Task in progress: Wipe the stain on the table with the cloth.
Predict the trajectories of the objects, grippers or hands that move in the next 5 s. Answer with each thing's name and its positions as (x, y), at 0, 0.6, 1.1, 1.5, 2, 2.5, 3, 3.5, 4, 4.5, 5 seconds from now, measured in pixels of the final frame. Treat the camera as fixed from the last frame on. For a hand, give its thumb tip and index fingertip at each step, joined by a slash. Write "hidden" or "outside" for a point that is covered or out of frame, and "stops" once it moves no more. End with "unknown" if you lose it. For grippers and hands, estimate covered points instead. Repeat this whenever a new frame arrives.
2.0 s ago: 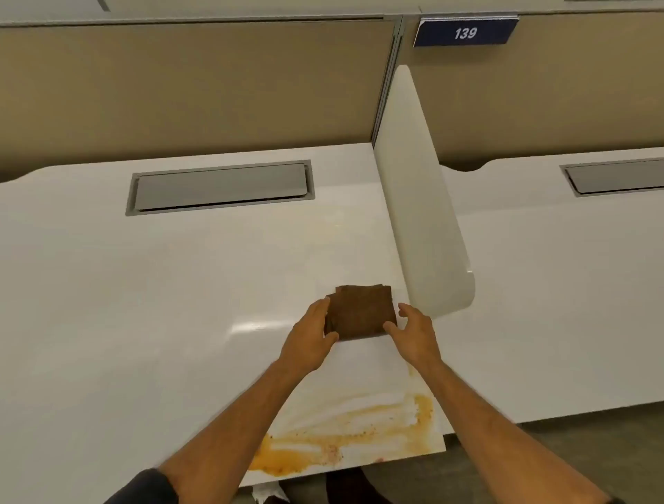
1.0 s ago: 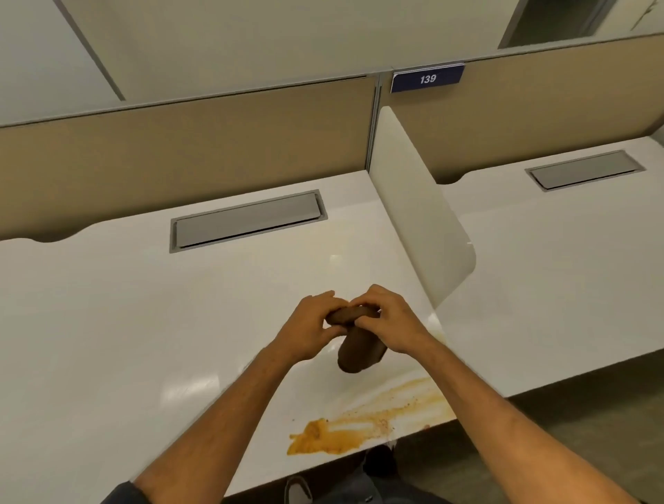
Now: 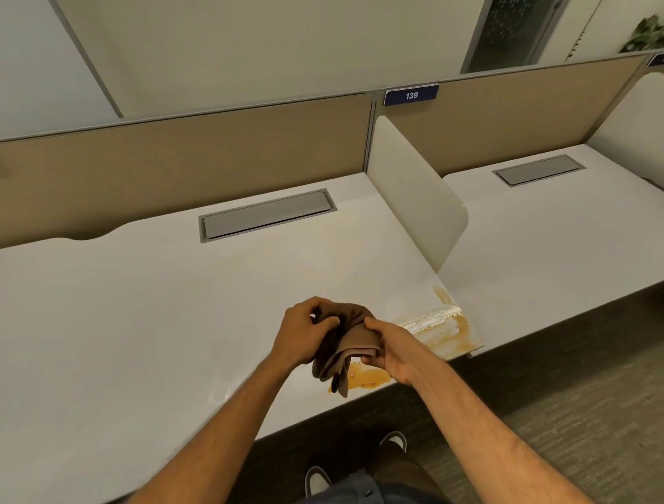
brown cloth: (342, 343) (325, 335) (333, 356) (342, 363) (344, 337) (351, 330) (374, 354) (402, 328) (362, 332) (346, 321) (360, 336)
left hand: (335, 315)/(339, 309) (319, 319)/(321, 308) (311, 321)/(323, 320) (332, 314)/(335, 315) (309, 295)/(320, 299) (327, 324)/(335, 320) (339, 364)/(333, 352) (309, 380)/(297, 351) (308, 382)/(298, 354) stops
right hand: (361, 324)/(358, 331) (350, 320)/(346, 315) (331, 332)/(334, 321) (324, 337)/(330, 322) (371, 325)/(347, 325) (375, 303)/(365, 298) (366, 351)/(376, 338) (390, 326)/(401, 308) (366, 350)/(375, 318) (365, 330)/(358, 305) (371, 351)/(370, 324)

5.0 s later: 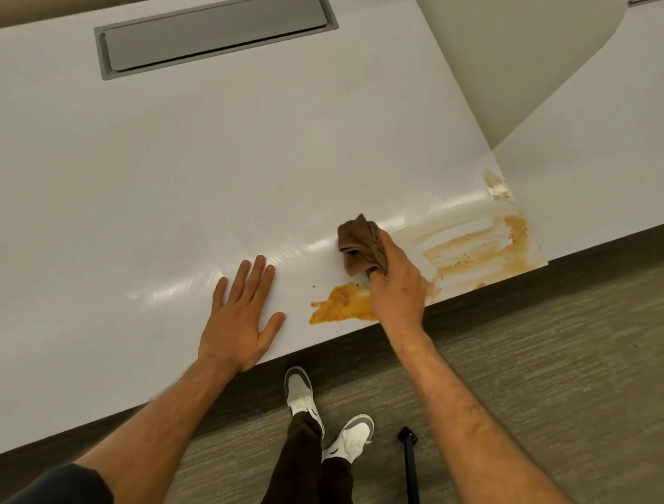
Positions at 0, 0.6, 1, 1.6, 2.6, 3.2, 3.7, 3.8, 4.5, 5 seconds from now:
brown cloth: (362, 246) (375, 237) (393, 298) (407, 310) (355, 295) (365, 330) (328, 258) (318, 266) (378, 344) (316, 231)
left hand: (279, 310)/(266, 267) (279, 309)/(265, 266) (278, 308)/(265, 265) (279, 308)/(266, 266) (279, 309)/(265, 266) (279, 309)/(266, 265) (279, 308)/(266, 266) (277, 306)/(266, 265) (269, 305)/(264, 266) (272, 304)/(253, 263)
right hand: (377, 269)/(380, 228) (371, 234)/(380, 211) (411, 321)/(409, 280) (408, 309)/(413, 290) (375, 312)/(367, 272) (379, 332)/(356, 293) (340, 275)/(338, 236) (324, 281)/(325, 242) (372, 338)/(370, 303) (306, 246)/(328, 204)

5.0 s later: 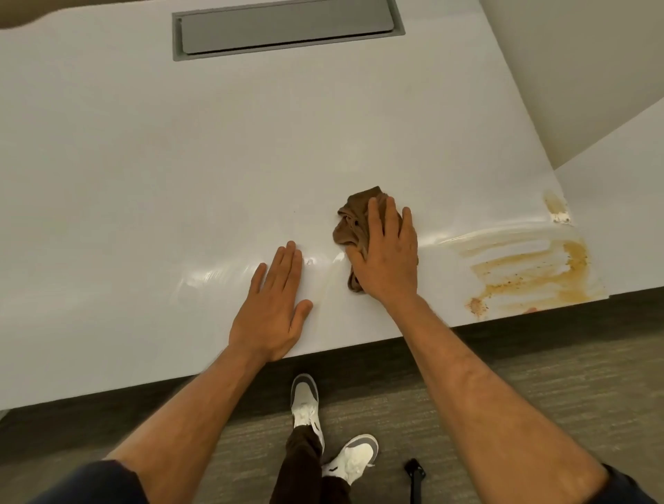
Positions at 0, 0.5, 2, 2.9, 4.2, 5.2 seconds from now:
brown cloth: (363, 229) (311, 296) (334, 295) (391, 241) (505, 392) (485, 304)
left hand: (308, 297)/(295, 252) (298, 288)/(274, 244) (313, 296)/(290, 248) (313, 296)/(295, 252) (395, 277)/(387, 237) (427, 279)/(417, 235)
right hand: (351, 243)/(379, 203) (321, 322)/(298, 292) (353, 307)/(316, 293) (389, 256)/(393, 217) (510, 386)/(500, 354) (470, 336)/(504, 295)

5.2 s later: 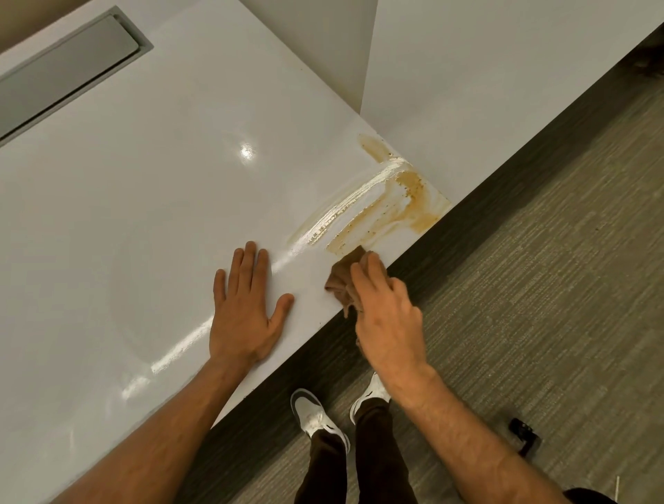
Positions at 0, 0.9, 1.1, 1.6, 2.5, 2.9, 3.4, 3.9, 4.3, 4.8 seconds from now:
brown cloth: (350, 280) (332, 297) (292, 329) (283, 325) (251, 305) (258, 398) (325, 238) (288, 260) (260, 348) (301, 183)
left hand: (287, 288)/(260, 248) (222, 297)/(213, 260) (221, 297)/(213, 261) (223, 297)/(214, 260) (207, 295)/(201, 259) (210, 294)/(199, 259) (216, 294)/(200, 257) stops
right hand: (354, 315)/(359, 262) (338, 322)/(333, 278) (301, 373)/(295, 316) (290, 325)/(269, 282) (259, 312)/(225, 295) (274, 392)/(241, 390) (324, 243)/(327, 205) (290, 278)/(282, 231) (271, 346)/(254, 313) (288, 198)/(310, 153)

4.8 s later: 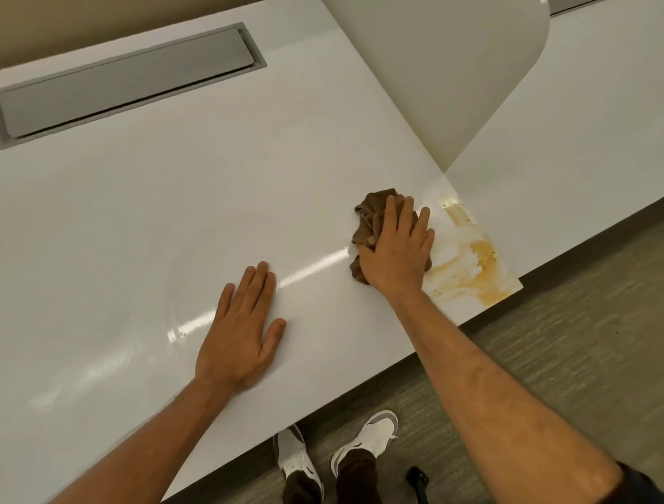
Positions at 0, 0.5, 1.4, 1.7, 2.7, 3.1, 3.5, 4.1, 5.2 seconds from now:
brown cloth: (381, 227) (320, 250) (463, 363) (456, 271) (359, 199) (381, 279) (415, 341) (514, 290) (436, 272)
left hand: (281, 316)/(269, 273) (279, 315)/(269, 272) (283, 305)/(270, 274) (341, 278)/(331, 236) (340, 272)/(336, 232) (330, 274)/(335, 233) stops
right hand: (365, 237)/(397, 201) (330, 273)/(314, 238) (461, 351)/(460, 325) (445, 286)/(466, 241) (373, 217)/(358, 182) (403, 280)/(377, 259) (443, 334)/(415, 309) (520, 297)/(513, 280) (422, 290)/(447, 244)

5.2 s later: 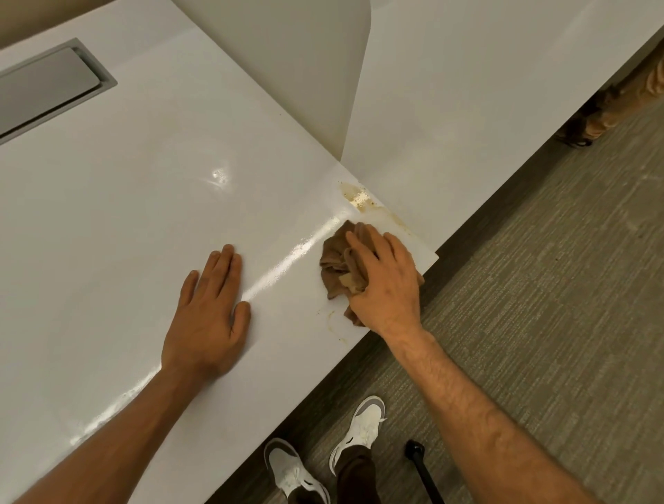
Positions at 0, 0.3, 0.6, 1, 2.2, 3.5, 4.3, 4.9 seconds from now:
brown cloth: (351, 266) (315, 308) (315, 372) (413, 195) (311, 263) (279, 177) (336, 309) (378, 250)
right hand: (342, 288)/(354, 234) (320, 330)/(306, 286) (316, 386)/(297, 355) (406, 188)/(404, 188) (309, 280)/(294, 257) (292, 200)/(265, 166) (354, 298)/(340, 277) (371, 284)/(383, 249)

